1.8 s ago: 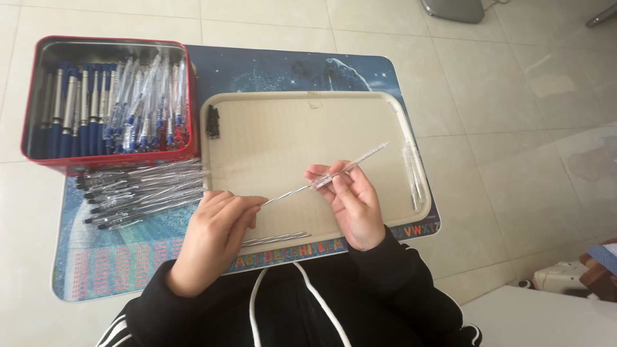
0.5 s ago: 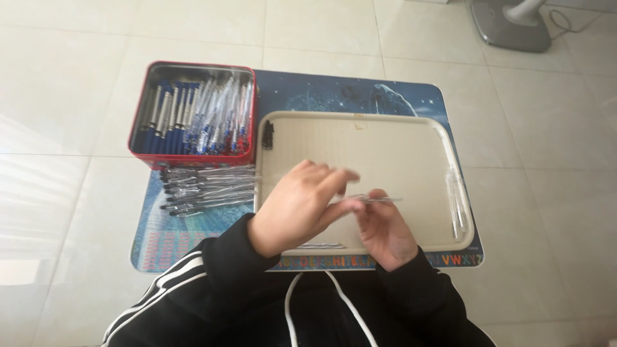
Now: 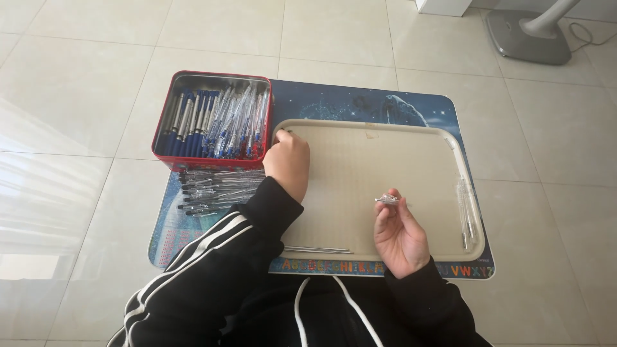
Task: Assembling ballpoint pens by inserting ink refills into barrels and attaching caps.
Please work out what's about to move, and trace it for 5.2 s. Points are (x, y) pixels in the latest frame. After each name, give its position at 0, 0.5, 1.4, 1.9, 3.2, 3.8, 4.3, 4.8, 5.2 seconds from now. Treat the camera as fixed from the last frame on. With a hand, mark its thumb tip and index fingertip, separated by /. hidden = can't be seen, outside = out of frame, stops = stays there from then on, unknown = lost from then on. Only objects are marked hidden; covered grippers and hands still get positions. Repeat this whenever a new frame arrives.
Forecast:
clear pen barrel: (388, 200) (387, 199) (389, 199) (378, 212) (388, 211) (382, 212) (388, 223) (294, 176) (228, 169)
black pen cap: hidden hidden (351, 186) (353, 214) (360, 210) (357, 211) (344, 209) hidden hidden
black pen cap: hidden (314, 133) (292, 144) stops
left hand: (286, 152)/(286, 153) (289, 146)/(293, 149) (328, 189)/(337, 189) (350, 234)/(361, 211) (352, 216)/(364, 212) (351, 225)/(368, 217) (355, 220)/(361, 212) (265, 179)/(270, 175) (199, 171)/(197, 167)
right hand: (402, 201)/(393, 191) (398, 201)/(390, 192) (392, 199)/(387, 194) (381, 216)/(373, 210) (380, 214)/(384, 212) (378, 215)/(382, 213) (363, 218)/(370, 218) (372, 210)/(384, 190) (375, 207)/(383, 191)

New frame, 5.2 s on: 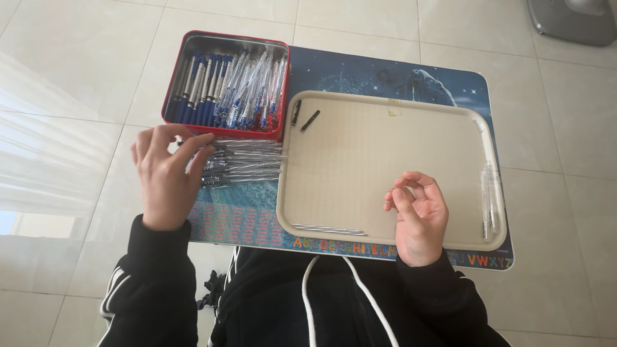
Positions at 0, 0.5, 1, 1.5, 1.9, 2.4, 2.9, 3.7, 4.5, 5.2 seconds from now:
clear pen barrel: (486, 206) (486, 206) (490, 198) (443, 196) (447, 189) (447, 189) (447, 189) (447, 189) (447, 189) (447, 198)
thin ink refill: (328, 227) (328, 227) (328, 227) (328, 227) (337, 227) (342, 202) (355, 173) (415, 237) (415, 237) (396, 228)
small metal spring: hidden hidden hidden hidden hidden hidden (486, 134) (451, 196) (449, 207) (414, 210)
left hand: (211, 144)/(209, 139) (263, 166)/(258, 165) (308, 229)/(297, 228) (312, 225)/(299, 229) (288, 212)/(297, 230) (292, 208)/(300, 215) (320, 201)/(328, 198) (376, 271)/(385, 263) (377, 272)/(382, 265) (362, 261)/(368, 254)
right hand: (396, 193)/(406, 176) (428, 199)/(429, 197) (481, 221)/(489, 221) (450, 199)/(457, 201) (478, 127)/(484, 126) (484, 131)/(478, 135) (469, 127)/(463, 129) (447, 206)/(437, 205) (443, 213)/(437, 213) (439, 220)/(452, 215)

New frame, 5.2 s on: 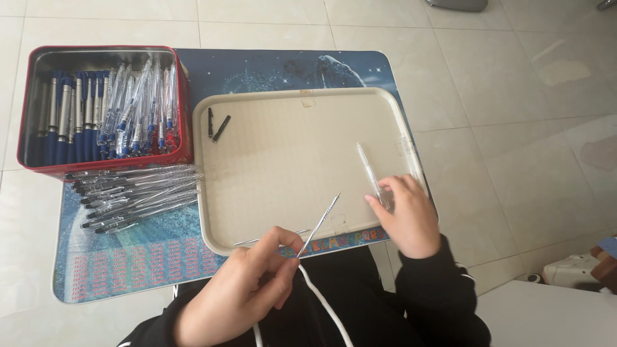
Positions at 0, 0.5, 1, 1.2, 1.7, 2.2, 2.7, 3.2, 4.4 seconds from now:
clear pen barrel: (371, 175) (389, 170) (369, 188) (339, 193) (336, 165) (333, 166) (329, 177) (343, 185) (335, 191)
thin ink refill: (319, 225) (321, 231) (324, 231) (317, 205) hidden hidden hidden hidden hidden
black pen cap: (221, 128) (221, 128) (221, 128) (221, 128) (232, 116) (288, 166) (301, 184) (309, 190) (281, 197)
left hand: (294, 266)/(300, 257) (294, 271)/(300, 263) (297, 265)/(300, 261) (310, 221)/(298, 208) (227, 135)/(224, 132) (272, 168)/(275, 166) (296, 193)/(298, 176) (301, 193)/(308, 186) (305, 194)/(303, 194)
right hand: (369, 198)/(380, 190) (377, 182)/(369, 180) (359, 199)/(354, 201) (339, 192)/(328, 193) (337, 166)/(330, 157) (336, 166)/(330, 159) (328, 180)/(322, 174) (318, 191)/(316, 185) (309, 197)/(309, 190)

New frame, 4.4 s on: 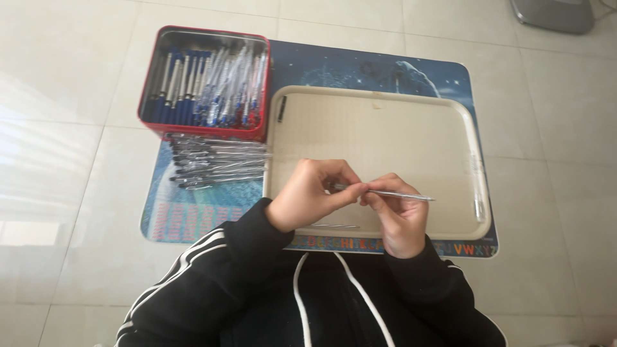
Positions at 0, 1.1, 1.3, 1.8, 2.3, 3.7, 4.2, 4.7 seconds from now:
clear pen barrel: (393, 194) (227, 164) (228, 164) hidden hidden hidden hidden hidden
clear pen barrel: (477, 191) (477, 191) (477, 191) (483, 198) (450, 168) (387, 181) (388, 184) (393, 181)
black pen cap: (281, 108) (281, 108) (281, 108) (281, 108) (281, 108) (281, 108) (306, 134) (332, 163)
left hand: (367, 189)/(363, 189) (189, 168)/(189, 165) (196, 169)/(192, 161) (280, 215)/(276, 207) (302, 238)/(291, 230) (345, 129)/(339, 128) (309, 136)/(311, 138) (320, 166)/(318, 166)
right hand: (365, 194)/(367, 188) (377, 188)/(375, 175) (384, 194)/(381, 185) (476, 202)/(485, 200) (446, 191)/(448, 188) (397, 176)/(387, 174) (401, 175)/(390, 177) (403, 174)/(394, 176)

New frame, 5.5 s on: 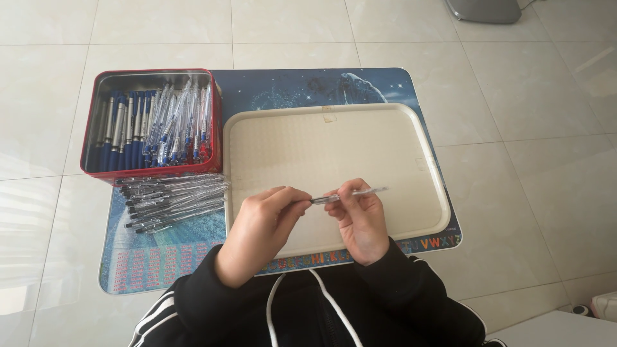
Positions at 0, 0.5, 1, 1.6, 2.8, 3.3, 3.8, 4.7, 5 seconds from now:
clear pen barrel: (351, 195) (351, 203) (347, 203) (353, 205) (180, 231) (169, 240) stops
black pen cap: (320, 200) (328, 213) (322, 214) (325, 216) (153, 240) (139, 249) stops
clear barrel of blue pen: hidden hidden hidden hidden hidden hidden (177, 115) (357, 221) (355, 227)
left hand: (305, 203)/(312, 200) (321, 222)/(327, 212) (315, 217)/(323, 211) (317, 222)/(322, 216) (146, 247)/(141, 241) (136, 193)/(128, 184) (158, 138)/(150, 135) (306, 247)/(301, 237) (304, 246)/(302, 234)
right hand: (345, 187)/(342, 193) (344, 201)/(338, 205) (342, 198)/(338, 201) (341, 199)/(343, 205) unknown

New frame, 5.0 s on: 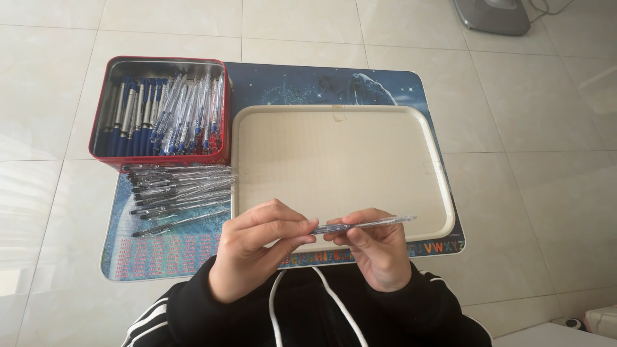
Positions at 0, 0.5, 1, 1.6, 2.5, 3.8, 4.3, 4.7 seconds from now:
clear barrel of blue pen: (366, 224) (364, 204) (384, 199) (379, 205) (459, 121) (444, 187) (434, 197) (434, 197)
blue pen cap: (326, 229) (311, 210) (263, 144) (248, 140) stops
thin ink refill: hidden hidden hidden (328, 216) (300, 207) (294, 242) (285, 250) (285, 250)
left hand: (316, 238)/(315, 227) (292, 211)/(292, 216) (253, 162)/(256, 162) (310, 228)/(321, 220) (270, 223)/(274, 217) (265, 247)/(269, 243) (150, 149)/(149, 153) (142, 131)/(139, 143)
right hand: (351, 232)/(344, 222) (364, 208)/(355, 204) (378, 201)/(371, 196) (348, 214)/(342, 211) (420, 138)/(417, 139) (440, 198)/(449, 193) (417, 197)/(426, 188) (377, 207)/(388, 187)

